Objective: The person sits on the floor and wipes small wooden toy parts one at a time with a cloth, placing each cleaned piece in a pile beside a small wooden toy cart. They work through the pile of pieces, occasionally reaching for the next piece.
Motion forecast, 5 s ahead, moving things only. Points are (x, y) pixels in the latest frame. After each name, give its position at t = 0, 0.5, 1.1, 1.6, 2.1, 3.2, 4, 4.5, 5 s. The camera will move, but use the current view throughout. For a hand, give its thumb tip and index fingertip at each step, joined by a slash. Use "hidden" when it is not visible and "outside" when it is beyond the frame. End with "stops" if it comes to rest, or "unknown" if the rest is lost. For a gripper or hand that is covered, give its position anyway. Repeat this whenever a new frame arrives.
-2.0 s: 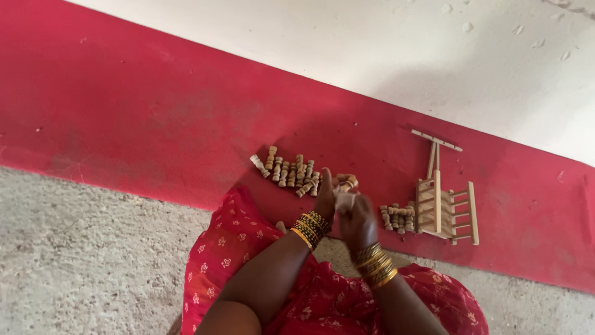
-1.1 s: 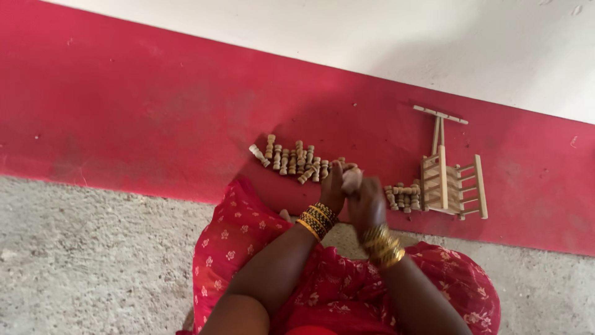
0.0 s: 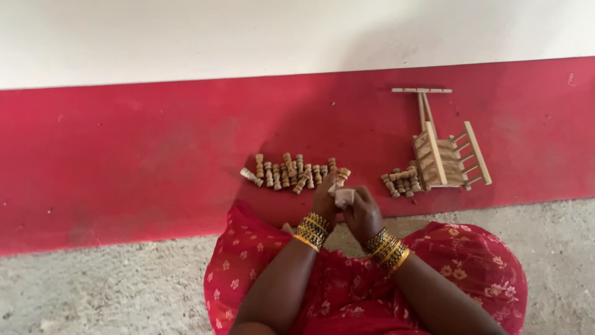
small white cloth: (344, 197) (362, 191) (396, 178) (398, 174) (390, 175) (363, 176) (356, 184) (368, 174) (347, 199)
turned wooden peg: (341, 177) (351, 200) (344, 199) (384, 189) stops
turned wooden peg: (332, 167) (332, 167) (332, 167) (333, 174) (333, 181) (342, 182) hidden hidden hidden
left hand: (330, 172)/(346, 177) (351, 194)/(352, 196) (330, 201)/(331, 202) (340, 196)/(328, 166) (320, 183)/(323, 184) (338, 180)/(350, 172) (339, 177)/(345, 165) (347, 180)/(339, 161) (326, 181)/(334, 173)
right hand: (343, 191)/(344, 187) (354, 195)/(355, 194) (387, 179)/(384, 178) (389, 174)/(387, 173) (381, 176)/(381, 174) (352, 180)/(355, 180) (350, 184)/(353, 185) (356, 180)/(360, 192) (347, 202)/(350, 200)

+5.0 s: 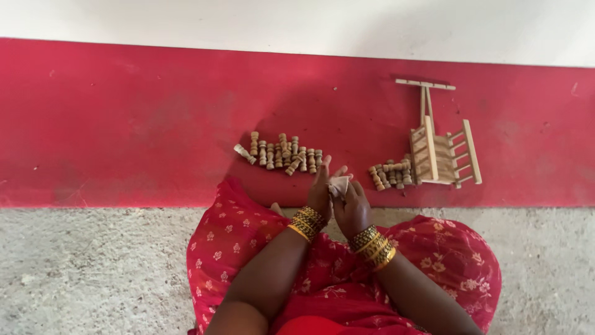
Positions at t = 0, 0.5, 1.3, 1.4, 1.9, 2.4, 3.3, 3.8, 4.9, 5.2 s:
small white cloth: (339, 185) (403, 180) (384, 171) (384, 171) (375, 172) (361, 180) (332, 173) (349, 164) (346, 177) (344, 180)
turned wooden peg: hidden (324, 193) (359, 170) (364, 168) stops
turned wooden peg: (319, 160) (319, 160) (319, 160) (319, 160) (320, 166) (306, 159) (320, 173) (326, 180) hidden hidden
left hand: (320, 165)/(329, 158) (318, 178)/(320, 185) (341, 176)/(342, 161) (327, 175)/(326, 152) (314, 181)/(303, 154) (292, 156)/(303, 152) (318, 156)/(335, 150) (316, 158)/(335, 152) (338, 186)/(317, 150) (346, 210)/(314, 156)
right hand: (338, 188)/(342, 187) (396, 181)/(394, 187) (376, 174)/(376, 172) (377, 173)/(376, 172) (367, 175)/(366, 175) (356, 184)/(357, 186) (329, 167)/(334, 168) (336, 168)/(337, 173) (344, 172)/(341, 175) (340, 184)/(337, 183)

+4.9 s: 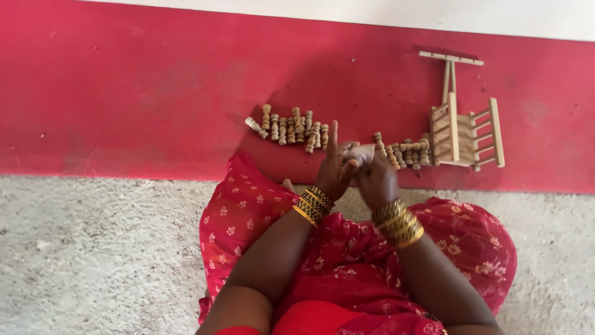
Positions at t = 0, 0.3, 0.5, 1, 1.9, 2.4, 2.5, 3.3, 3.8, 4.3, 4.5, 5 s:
small white cloth: (361, 154) (359, 156) (354, 159) (354, 157) (346, 160) (369, 164) (396, 159) (409, 144) (405, 147) (397, 149) (382, 142) (358, 136)
turned wooden peg: hidden hidden hidden (361, 179) (344, 165) (339, 173) (331, 178) (400, 154) stops
turned wooden peg: (324, 137) (324, 137) (324, 137) (324, 137) (324, 137) (324, 137) (324, 137) (324, 137) (325, 135) (321, 137) (330, 142) (340, 149)
left hand: (354, 163)/(332, 124) (361, 187)/(328, 130) (368, 199)/(336, 137) (364, 209)/(338, 143) (319, 148)/(320, 129) (325, 157)/(325, 158) (322, 165)/(320, 167) (335, 148)/(326, 119) (322, 144)/(305, 122) (296, 127)/(316, 126) (317, 133)/(328, 128) (330, 134)/(342, 126)
right hand: (360, 149)/(355, 151) (355, 161)/(352, 160) (350, 169)/(355, 170) (354, 173)/(358, 170) (343, 163)/(344, 158) (367, 168)/(366, 169) (386, 164)/(387, 166) (401, 143)/(400, 145) (397, 147)/(399, 149) (389, 150)/(389, 146) (375, 140)/(369, 141) (352, 141)/(358, 149)

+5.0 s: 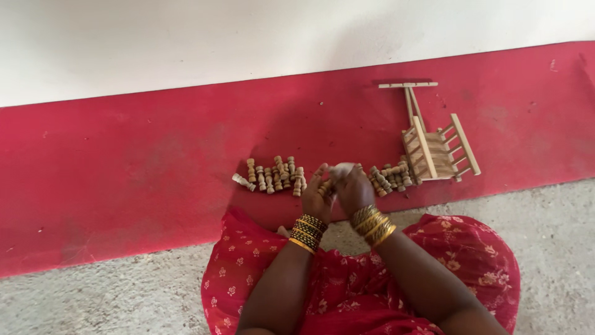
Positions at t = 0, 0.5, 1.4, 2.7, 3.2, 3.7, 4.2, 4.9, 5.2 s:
small white cloth: (342, 170) (331, 185) (331, 187) (355, 204) (411, 175) (401, 173) (402, 176) (324, 197) (337, 181)
turned wooden peg: (326, 186) hidden hidden (326, 195) (376, 184) (390, 177) stops
turned wooden peg: (297, 183) (297, 183) (297, 183) (297, 183) (297, 183) (297, 183) (305, 193) (316, 205) (328, 206)
left hand: (316, 173)/(325, 163) (314, 177)/(320, 166) (326, 181)/(329, 170) (326, 195)/(320, 186) (355, 196)/(348, 179) (308, 196)/(295, 170) (293, 188)/(287, 164) (284, 184)/(318, 184) (291, 186)/(331, 187)
right hand: (337, 176)/(345, 182) (329, 182)/(333, 186) (337, 176)/(340, 184) (349, 208)/(351, 212) (407, 168)/(399, 171) (396, 170)/(391, 171) (398, 172)/(390, 175) (323, 207)/(322, 209) (332, 183)/(331, 189)

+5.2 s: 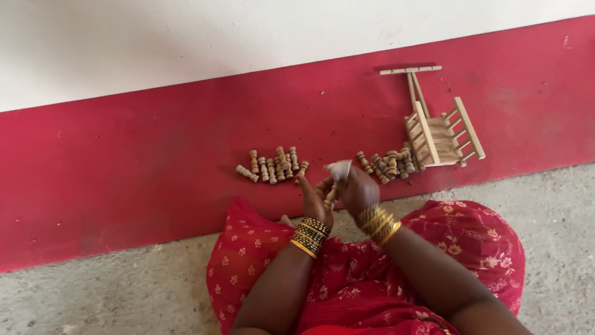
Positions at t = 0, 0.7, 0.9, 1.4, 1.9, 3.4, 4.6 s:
small white cloth: (339, 169) (334, 180) (333, 187) (334, 186) (339, 183) (343, 192) (352, 172)
turned wooden peg: (331, 195) (329, 199) (330, 199) (332, 198) (333, 198) (346, 183) (342, 196)
left hand: (295, 176)/(335, 176) (297, 176)/(334, 175) (297, 178)/(334, 177) (300, 178)/(334, 178) (302, 180)/(339, 179) (336, 179)/(341, 192) (336, 184)/(342, 190)
right hand: (335, 171)/(334, 177) (329, 181)/(325, 188) (334, 184)/(336, 184) (329, 206)/(327, 209) (336, 184)/(335, 184) (339, 186)/(340, 182) (345, 185)/(342, 190)

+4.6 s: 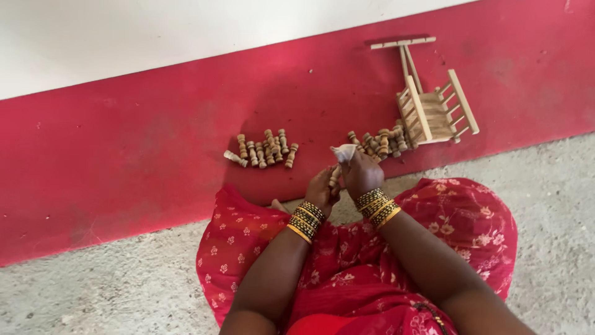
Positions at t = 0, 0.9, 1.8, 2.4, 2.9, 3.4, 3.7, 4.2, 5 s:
small white cloth: (344, 153) (374, 173) (403, 153) (410, 153) (362, 149) (360, 153) stops
turned wooden peg: (335, 177) (352, 183) hidden hidden hidden hidden hidden hidden hidden
turned wooden peg: (291, 155) (291, 155) (291, 155) (303, 155) (342, 167) (348, 170) (353, 174) (353, 171) (349, 172)
left hand: (328, 165)/(335, 171) (340, 171)/(348, 181) (283, 162)/(284, 142) (304, 168)/(296, 144) (348, 179)/(346, 148) (362, 177)/(348, 141) (368, 188)/(356, 145) (368, 183)/(355, 143) (344, 167)/(355, 150)
right hand: (337, 166)/(334, 171) (362, 184)/(361, 182) (390, 149)/(389, 145) (403, 146)/(400, 145) (355, 153)/(354, 149) (355, 161)/(358, 157) (363, 161)/(362, 154) (366, 158)/(366, 153) (358, 154)/(358, 148)

